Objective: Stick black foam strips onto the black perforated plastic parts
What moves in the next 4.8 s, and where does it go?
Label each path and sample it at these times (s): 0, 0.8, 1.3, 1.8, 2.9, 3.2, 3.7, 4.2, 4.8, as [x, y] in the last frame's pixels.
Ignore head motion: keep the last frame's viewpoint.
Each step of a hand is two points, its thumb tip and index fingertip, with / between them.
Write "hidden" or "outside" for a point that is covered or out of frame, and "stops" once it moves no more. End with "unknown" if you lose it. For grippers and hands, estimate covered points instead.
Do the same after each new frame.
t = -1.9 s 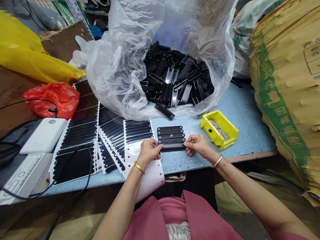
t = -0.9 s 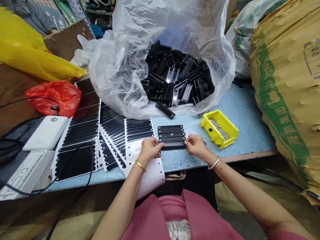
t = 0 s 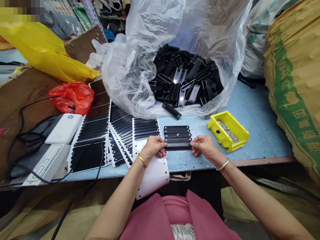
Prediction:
left hand: [170, 143]/[165, 145] [171, 143]/[165, 144] [169, 143]/[165, 144] [166, 143]/[165, 144] [177, 132]/[179, 133] [212, 124]/[213, 126] [194, 167]/[201, 162] [162, 152]/[165, 139] [161, 149]/[163, 132]
right hand: [188, 144]/[193, 144] [189, 143]/[192, 143] [191, 142]/[193, 143] [190, 139]/[190, 141] [231, 126]/[232, 128] [246, 127]/[245, 128] [235, 140]/[233, 140] [195, 144]/[189, 140] [196, 134]/[192, 130]

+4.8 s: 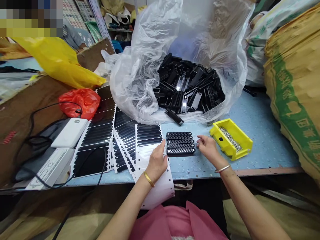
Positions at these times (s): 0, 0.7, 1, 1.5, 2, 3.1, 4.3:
white backing sheet with black strips: [152, 161] [152, 161] [152, 161] [152, 161] [152, 161] [152, 180] [142, 166]
black foam strip: hidden hidden hidden hidden hidden [145, 168] [127, 146]
left hand: [164, 155]/[166, 139] [166, 145]/[165, 132] [168, 130]/[169, 126] [162, 130]/[162, 125] [137, 193]/[134, 198] [129, 182]/[133, 173] [138, 154]/[141, 161]
right hand: [199, 141]/[195, 137] [198, 131]/[194, 130] [193, 130]/[188, 132] [200, 127]/[197, 128] [170, 175]/[172, 175] [158, 182]/[157, 169] [137, 152]/[140, 157]

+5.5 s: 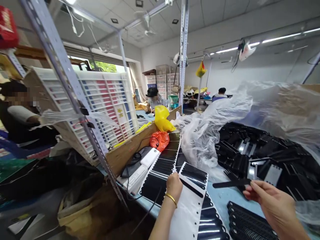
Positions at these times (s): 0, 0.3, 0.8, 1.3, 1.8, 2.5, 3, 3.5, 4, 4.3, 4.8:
white backing sheet with black strips: [189, 200] [190, 200] [177, 207] stops
black foam strip: [231, 183] [233, 194] [247, 205] [257, 213] [260, 206] [256, 203] [250, 205] stops
left hand: [177, 177]/[180, 180] [182, 180]/[186, 174] [222, 192]/[224, 209] [240, 209]/[233, 214] [246, 204]/[239, 209] [229, 194]/[231, 193] [229, 199]/[233, 198] [229, 199]/[233, 199] [228, 195]/[233, 201] stops
right hand: [245, 181]/[250, 183] [252, 193]/[252, 193] [269, 198]/[267, 200] [285, 210]/[280, 208] [284, 209]/[282, 212] [277, 212]/[282, 217] [270, 210]/[276, 215] [268, 210]/[273, 215] stops

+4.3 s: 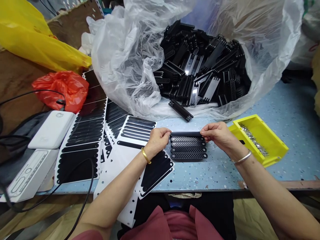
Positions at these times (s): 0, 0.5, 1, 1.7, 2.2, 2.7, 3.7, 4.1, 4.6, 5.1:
right hand: [199, 134]/[203, 134] [199, 133]/[202, 134] [199, 133]/[202, 134] [200, 132]/[205, 131] [201, 131]/[204, 133] [202, 131]/[207, 132] [201, 132]/[203, 132] [199, 131]/[203, 132] [192, 126]/[196, 129] [202, 131]/[207, 137]

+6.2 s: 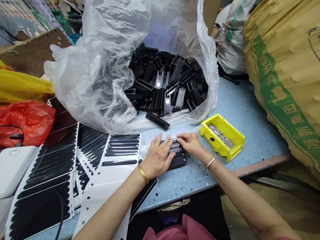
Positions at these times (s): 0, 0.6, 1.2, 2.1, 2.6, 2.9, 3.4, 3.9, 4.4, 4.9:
black foam strip: [173, 139] [165, 142] [165, 142] [173, 138] [173, 139] [172, 138] [173, 137] stops
thin black pick tool: hidden hidden [202, 155] [203, 151] [198, 148] [186, 141] [182, 138] [182, 139] [185, 141] [182, 137]
left hand: [172, 153]/[174, 140] [116, 130]/[121, 125] [94, 158]/[92, 151] [175, 140]/[172, 141] [172, 141]/[173, 141] [172, 140]/[173, 135] [173, 139]/[173, 140] [173, 140]/[173, 140] [174, 140]/[175, 136] [175, 140]/[176, 140]
right hand: [176, 139]/[174, 139] [182, 134]/[179, 136] [125, 191]/[125, 188] [207, 153]/[204, 150] [201, 149]/[201, 156] [191, 143]/[189, 146] [187, 140]/[182, 142] [187, 140]/[183, 144] [188, 142]/[188, 147] [184, 137]/[184, 142]

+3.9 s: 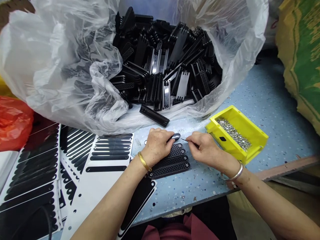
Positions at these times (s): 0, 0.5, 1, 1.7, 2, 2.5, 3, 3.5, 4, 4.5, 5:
thin black pick tool: [185, 140] [188, 141] [184, 139] [181, 138] [180, 138] [180, 137] [179, 139] [179, 138] [180, 138] stops
right hand: [191, 141]/[186, 146] [192, 142]/[192, 147] [187, 138]/[187, 144] [185, 138]/[184, 143] [185, 138]/[183, 141] [183, 139]/[181, 144] [183, 139]/[182, 146] [183, 138]/[183, 145] [182, 139]/[181, 144] [186, 138]/[185, 144] [185, 139]/[185, 144]

